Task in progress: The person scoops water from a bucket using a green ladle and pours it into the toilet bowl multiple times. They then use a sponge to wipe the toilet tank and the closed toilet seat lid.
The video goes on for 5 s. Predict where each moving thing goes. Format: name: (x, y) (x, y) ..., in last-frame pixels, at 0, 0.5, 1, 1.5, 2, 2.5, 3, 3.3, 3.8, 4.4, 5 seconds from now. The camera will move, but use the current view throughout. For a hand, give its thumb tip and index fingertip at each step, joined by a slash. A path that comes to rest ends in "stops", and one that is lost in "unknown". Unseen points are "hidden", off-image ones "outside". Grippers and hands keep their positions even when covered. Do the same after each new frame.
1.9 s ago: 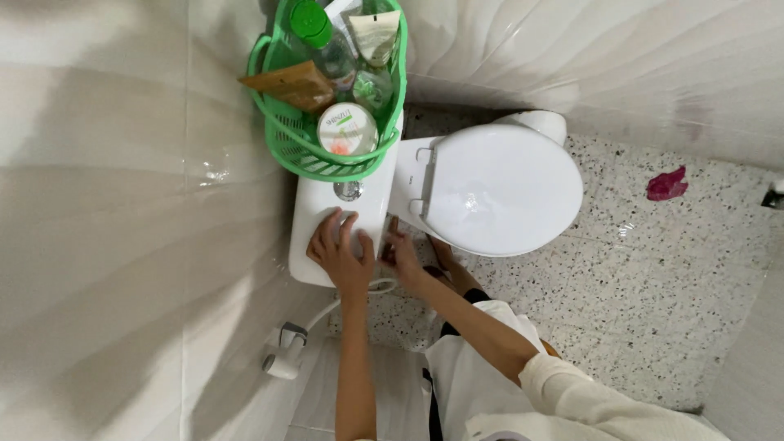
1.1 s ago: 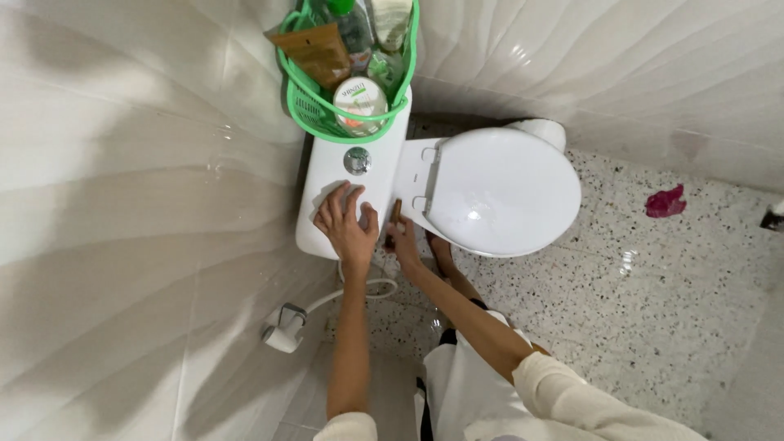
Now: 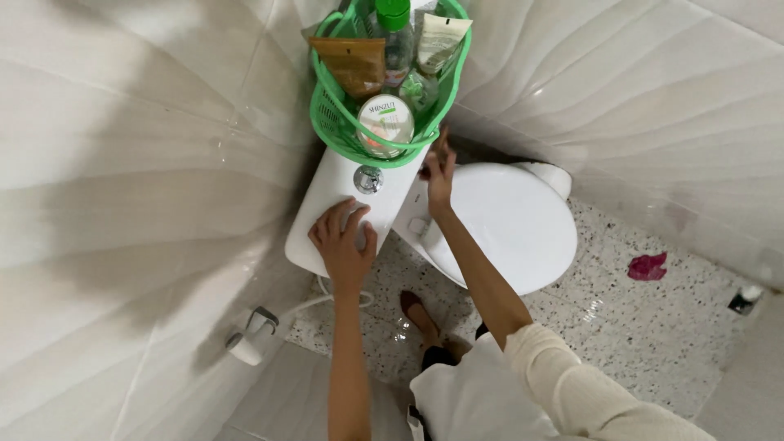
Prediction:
brown rectangular scrubbing sponge: (437, 145) (440, 173) (425, 221) (435, 200) (505, 189) (473, 205) (499, 179) (532, 198) (533, 223) (490, 197) (476, 235)
left hand: (366, 223)/(366, 210) (344, 256)/(348, 247) (409, 341)/(403, 329) (422, 326)/(418, 315) (445, 305)/(441, 293) (456, 290)/(452, 280) (454, 291)/(450, 281) (456, 293)/(452, 283) (463, 296)/(459, 286) (470, 302)/(466, 291) (506, 294)/(496, 285)
right hand: (430, 152)/(436, 144) (439, 189)/(438, 171) (435, 233)/(417, 223) (442, 211)/(435, 196) (505, 205)/(509, 184) (487, 219)/(471, 206) (495, 199)/(506, 175) (525, 214)/(537, 190) (533, 237)/(549, 216) (498, 212)/(494, 193) (493, 241)/(471, 237)

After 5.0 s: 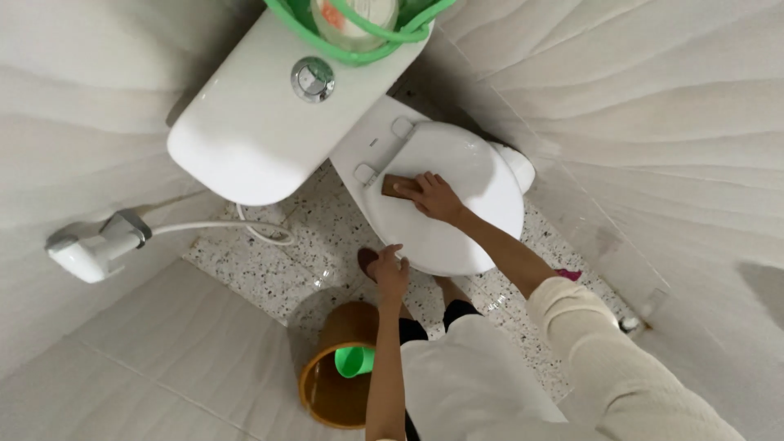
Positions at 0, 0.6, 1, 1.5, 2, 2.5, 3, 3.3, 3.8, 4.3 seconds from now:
brown rectangular scrubbing sponge: (402, 187) (398, 173) (424, 165) (433, 227) (485, 189) (476, 215) (496, 169) (460, 114) (538, 174) (429, 223)
left hand: (405, 257)/(399, 245) (415, 266)/(405, 254) (416, 270)/(406, 258) (423, 270)/(412, 258) (428, 280)/(421, 266) (442, 283)/(432, 270) (463, 262)/(448, 248) (473, 247)/(453, 231) (472, 245)/(452, 230) (465, 259)/(443, 248)
right hand: (416, 201)/(396, 187) (410, 191)/(396, 170) (427, 186)/(421, 163) (450, 224)/(433, 206) (484, 209)/(487, 183) (475, 233)/(473, 208) (493, 191)/(498, 165) (454, 134)/(459, 101) (516, 176)/(533, 151) (446, 226)/(421, 226)

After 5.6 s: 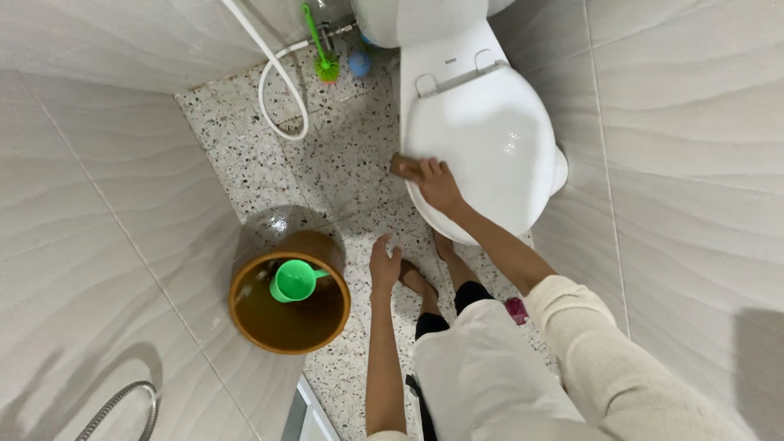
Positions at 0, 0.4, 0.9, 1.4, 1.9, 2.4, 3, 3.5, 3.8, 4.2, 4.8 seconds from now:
brown rectangular scrubbing sponge: (408, 168) (462, 165) (505, 191) (495, 164) (505, 93) (522, 161) (530, 194) (514, 207) (506, 219) (498, 226) (524, 226)
left hand: (396, 246)/(388, 234) (402, 244)/(391, 230) (440, 195)/(391, 165) (442, 202)/(384, 176) (443, 201)/(384, 174) (441, 200)/(383, 175) (439, 199)/(380, 173) (429, 205)/(372, 179) (436, 203)/(378, 175) (411, 207)/(377, 172) (428, 233)/(405, 193)
right hand: (421, 179)/(400, 166) (471, 185)/(462, 166) (499, 203)/(522, 185) (494, 181)/(503, 154) (482, 110)/(502, 81) (508, 157)/(532, 148) (510, 188)/(539, 178) (497, 209)/(527, 206) (483, 224)/(513, 228) (485, 235)/(515, 226) (509, 236)/(529, 219)

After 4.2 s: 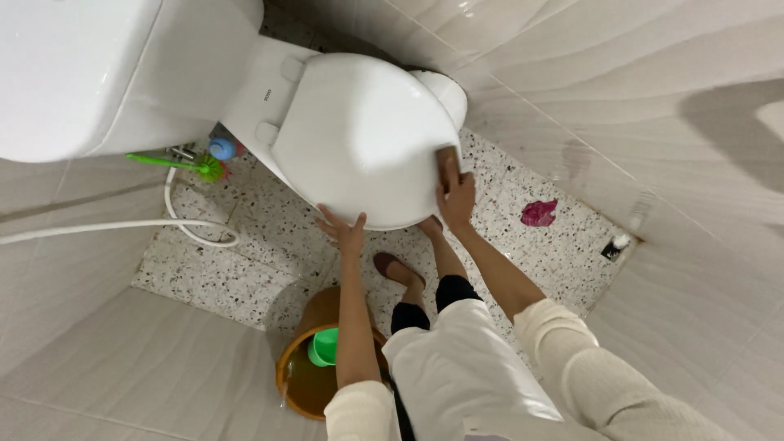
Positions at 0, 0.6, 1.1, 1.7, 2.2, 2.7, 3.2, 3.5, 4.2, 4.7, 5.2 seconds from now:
brown rectangular scrubbing sponge: (448, 167) (474, 142) (464, 93) (378, 80) (313, 88) (308, 71) (328, 35) (326, 68) (390, 41) (393, 40) (426, 124)
left hand: (364, 211)/(315, 206) (399, 216)/(350, 204) (426, 204)/(357, 189) (434, 192)/(368, 179) (436, 186)/(371, 173) (438, 185)/(374, 168) (438, 184)/(374, 166) (440, 183)/(376, 165) (441, 187)/(377, 170) (442, 189)/(377, 175) (434, 201)/(370, 187)
right hand: (444, 182)/(462, 155) (469, 161)/(473, 134) (452, 108)/(471, 78) (390, 107)/(376, 75) (328, 80)/(308, 80) (327, 61)/(307, 63) (351, 38)/(329, 30) (351, 60)/(326, 63) (389, 74)/(383, 44) (392, 62)/(396, 32) (425, 151)/(430, 133)

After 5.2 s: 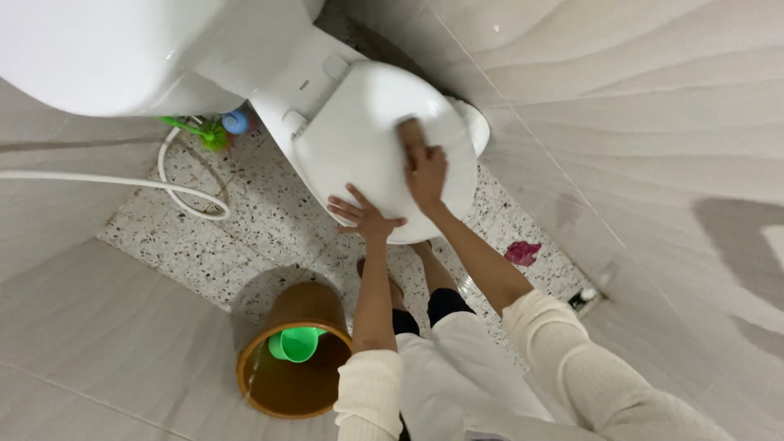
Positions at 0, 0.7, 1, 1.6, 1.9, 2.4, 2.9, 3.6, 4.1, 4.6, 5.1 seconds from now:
brown rectangular scrubbing sponge: (413, 138) (450, 182) (430, 202) (447, 116) (473, 147) (352, 201) (345, 174) (380, 183) (412, 190) (390, 91) (454, 166)
left hand: (406, 217)/(343, 189) (356, 253)/(309, 238) (352, 258)/(329, 241) (374, 248)/(352, 229) (380, 237)/(351, 222) (395, 239)/(365, 233) (398, 246)/(369, 246) (392, 247)/(364, 248) (388, 249)/(359, 247) (396, 245)/(368, 237) (399, 227)/(370, 215)
right hand: (406, 164)/(415, 148) (433, 203)/(447, 183) (430, 218)/(437, 196) (443, 134)/(462, 118) (463, 155)/(479, 147) (371, 196)/(350, 186) (361, 175)/(342, 176) (396, 188)/(378, 184) (433, 181)/(407, 192) (385, 125)/(384, 107) (454, 184)/(459, 163)

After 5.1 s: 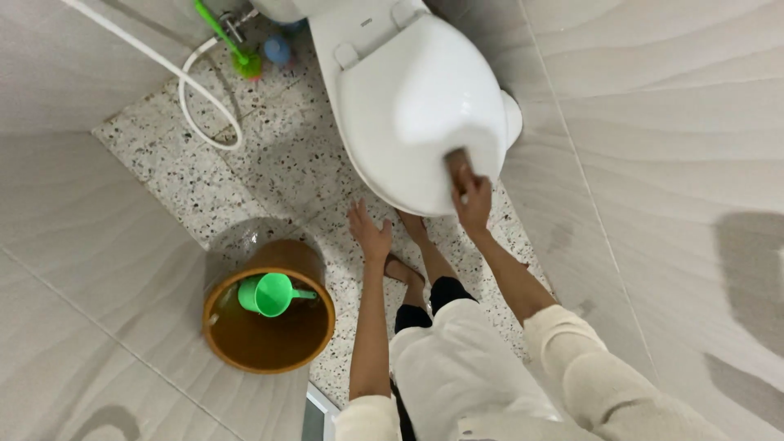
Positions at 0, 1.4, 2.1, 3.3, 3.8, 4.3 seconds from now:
brown rectangular scrubbing sponge: (459, 169) (484, 58) (503, 165) (475, 104) (479, 25) (433, 45)
left hand: (387, 217)/(361, 197) (423, 172)/(351, 158) (413, 176)/(342, 155) (433, 187)/(386, 154) (470, 155)/(399, 141) (473, 149)/(406, 131)
right hand: (454, 189)/(465, 167) (474, 69)/(490, 49) (486, 166)/(511, 171) (470, 134)/(482, 105) (465, 45)/(472, 16) (430, 65)/(433, 47)

